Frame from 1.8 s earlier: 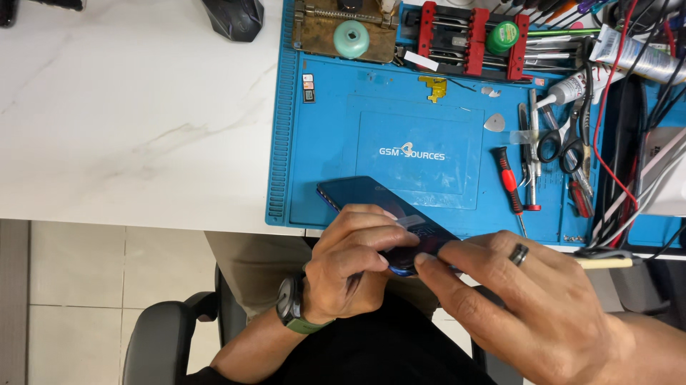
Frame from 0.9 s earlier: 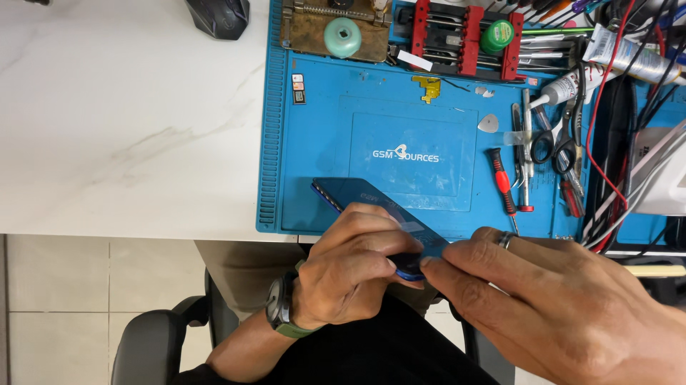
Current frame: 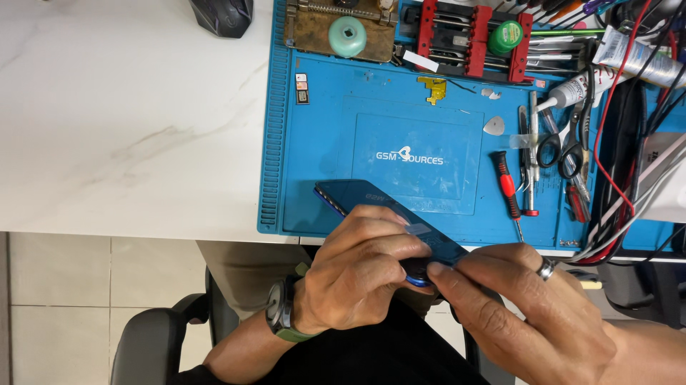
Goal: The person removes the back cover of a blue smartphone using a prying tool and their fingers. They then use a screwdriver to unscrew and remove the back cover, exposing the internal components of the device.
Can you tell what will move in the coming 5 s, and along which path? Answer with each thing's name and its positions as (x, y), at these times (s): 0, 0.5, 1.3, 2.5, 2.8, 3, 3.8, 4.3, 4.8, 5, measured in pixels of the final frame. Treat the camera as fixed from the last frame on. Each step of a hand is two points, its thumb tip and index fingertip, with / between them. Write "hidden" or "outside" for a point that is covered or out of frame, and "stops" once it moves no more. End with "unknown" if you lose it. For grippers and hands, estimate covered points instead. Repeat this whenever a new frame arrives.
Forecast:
smartphone body: (392, 232) (397, 228) (424, 170) (356, 209) (369, 207) (381, 210) (343, 218) (344, 213) (355, 214) (358, 204)
blue phone back cover: (403, 221) (409, 220) (432, 165) (363, 200) (373, 200) (403, 189) (361, 218) (381, 193) (396, 193) (407, 193)
cream-handled utility knife: (585, 284) (656, 312) hidden (571, 228) stops
left hand: (417, 279)/(405, 276) (417, 269)/(417, 277) (423, 199)/(440, 156) (294, 202)/(320, 112) (377, 267)/(331, 147) (421, 259)/(347, 184) (344, 284)/(330, 155) (291, 213)/(361, 135) (295, 214)/(364, 136) (302, 202)/(379, 161)
right hand: (459, 308)/(438, 281) (473, 305)/(455, 276) (538, 130)/(533, 110) (369, 297)/(385, 231) (412, 295)/(430, 213) (422, 256)/(430, 198) (377, 338)/(405, 207) (393, 298)/(395, 198) (415, 313)/(408, 198) (427, 297)/(418, 186)

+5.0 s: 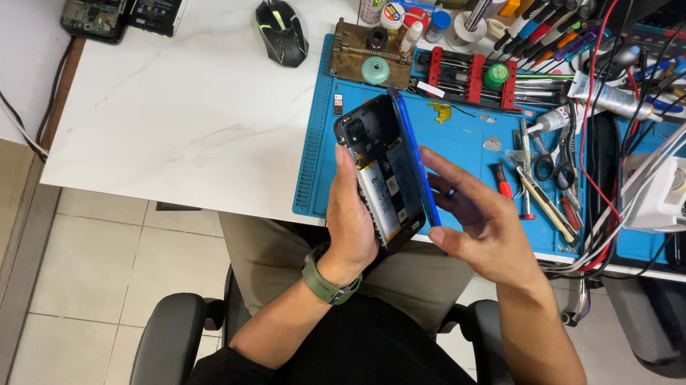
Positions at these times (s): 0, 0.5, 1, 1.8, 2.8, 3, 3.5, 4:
smartphone body: (379, 176) (389, 170) (393, 181) (382, 196) (389, 203) stops
blue phone back cover: (418, 169) (428, 154) (423, 159) (412, 163) (406, 168) stops
silver screwdriver with red cap: (525, 168) (525, 168) (525, 168) (525, 168) (525, 168) (525, 168) (561, 191) (405, 176)
left hand: (340, 158)/(397, 141) (348, 155)/(362, 109) (367, 162)/(363, 119) (376, 212)/(353, 155) (374, 214)/(356, 159) (374, 214)/(355, 158) (366, 211)/(352, 161) (365, 209)/(353, 162)
right hand: (432, 239)/(427, 162) (467, 206)/(446, 155) (428, 219)/(436, 171) (419, 215)/(409, 178) (554, 209)/(559, 204) (526, 212)/(541, 216) (587, 218)/(598, 212) (429, 189)/(436, 165)

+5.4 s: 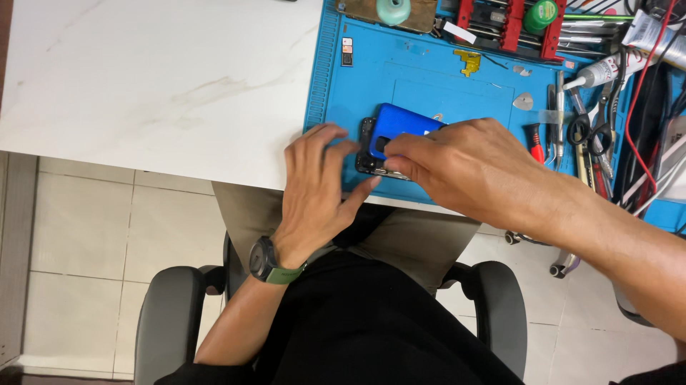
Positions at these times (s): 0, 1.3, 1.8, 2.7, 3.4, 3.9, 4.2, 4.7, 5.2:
left hand: (378, 181)/(356, 153) (425, 214)/(427, 216) (454, 217)/(467, 220) (498, 269)/(510, 263) (435, 263)/(441, 216) (392, 232)/(389, 223) (384, 188)/(373, 171) (369, 182)/(365, 180) (368, 182)/(366, 180)
right hand: (395, 173)/(394, 162) (405, 176)/(402, 167) (400, 172)/(398, 159) (400, 173)/(391, 159) (387, 172)/(392, 157) (392, 179)/(401, 159) (412, 173)/(411, 172) (402, 165)/(406, 170) (397, 159)/(404, 167)

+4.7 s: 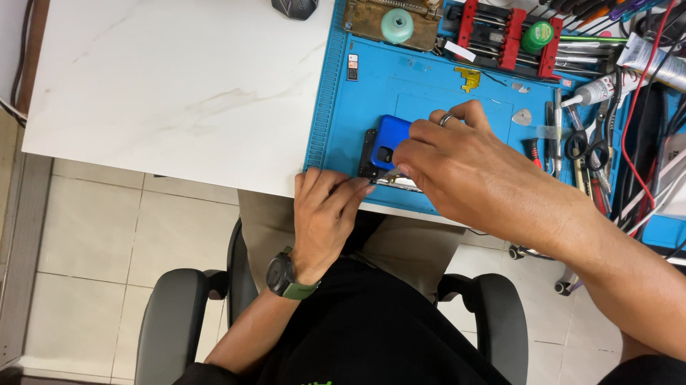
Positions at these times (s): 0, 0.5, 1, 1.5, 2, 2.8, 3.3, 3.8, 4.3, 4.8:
silver screwdriver with red cap: (394, 171) hidden hidden hidden hidden hidden (382, 175) (444, 182) (440, 180) (443, 174)
left hand: (371, 190)/(367, 188) (370, 190)/(368, 188) (369, 188)/(366, 190) (369, 187)/(366, 190) (371, 188)/(366, 190) (372, 190)/(370, 189) (373, 189)/(369, 190) (377, 185)/(374, 182) (382, 188)/(382, 185) (383, 186)/(386, 182)
right hand: (403, 173)/(407, 179) (398, 168)/(405, 176) (382, 174)/(376, 173) (394, 173)/(389, 178) (378, 181)/(381, 161) (392, 174)/(393, 175) (388, 188)/(373, 168) (436, 188)/(427, 185) (434, 182)/(424, 180) (438, 178)/(424, 180)

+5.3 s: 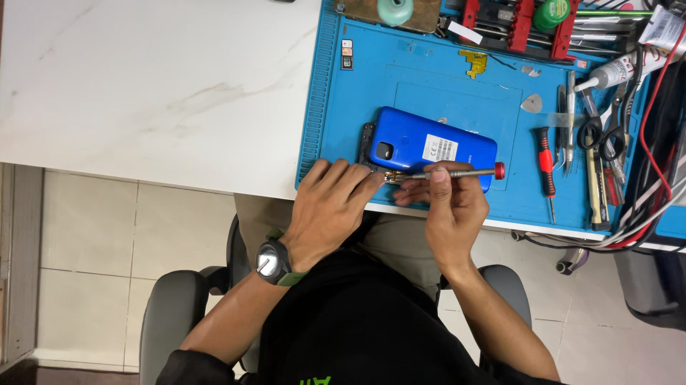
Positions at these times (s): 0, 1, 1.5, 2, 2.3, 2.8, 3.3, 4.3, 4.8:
silver screwdriver with red cap: (450, 173) (431, 185) (438, 190) (439, 195) (436, 188) (410, 234) (438, 209) (409, 234) (470, 179)
left hand: (372, 182)/(384, 181) (357, 167)/(356, 170) (358, 168)/(355, 172) (362, 173)/(361, 174) (364, 181)/(362, 184) (365, 179)/(363, 182) (364, 180)/(360, 183) (363, 179)/(362, 181) (350, 172)/(349, 179)
right hand: (446, 178)/(431, 177) (410, 188)/(407, 186) (428, 196)/(417, 182) (419, 198)/(414, 185) (412, 191)/(408, 181) (397, 220)/(386, 214) (406, 205)/(401, 192) (398, 223)/(387, 214) (448, 199)/(451, 148)

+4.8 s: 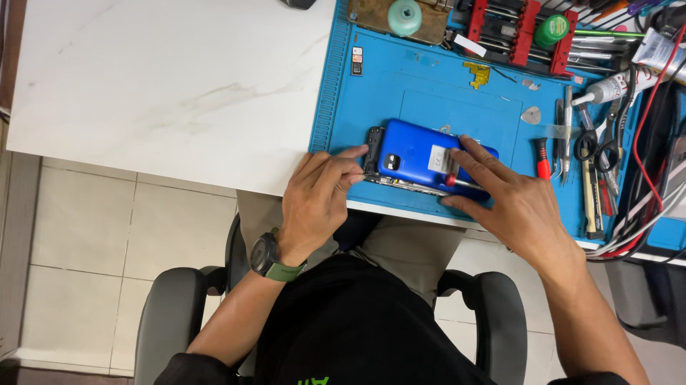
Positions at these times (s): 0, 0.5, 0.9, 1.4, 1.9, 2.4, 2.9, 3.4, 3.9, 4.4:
blue phone back cover: (437, 158) (448, 107) (425, 89) (417, 104) (416, 95) (419, 102) (412, 88) stops
silver screwdriver with red cap: (472, 186) (512, 96) (470, 58) (464, 77) (472, 96) (464, 147) (474, 128) (459, 135) (435, 138) (459, 133)
left hand: (357, 175)/(356, 181) (358, 138)/(358, 142) (396, 103)/(392, 115) (411, 98)/(404, 102) (407, 96)/(406, 92) (409, 102)/(405, 101) (395, 99)/(408, 96) (394, 103)/(401, 89) (397, 107)/(405, 86) (396, 126)/(396, 77)
right hand: (450, 204)/(454, 155) (492, 101)/(498, 105) (452, 71)/(454, 66) (455, 85)/(442, 69) (468, 105)/(469, 91) (452, 157)/(452, 147) (469, 136)/(465, 120) (448, 149)/(458, 135) (460, 136)/(463, 148) (465, 138)/(472, 131)

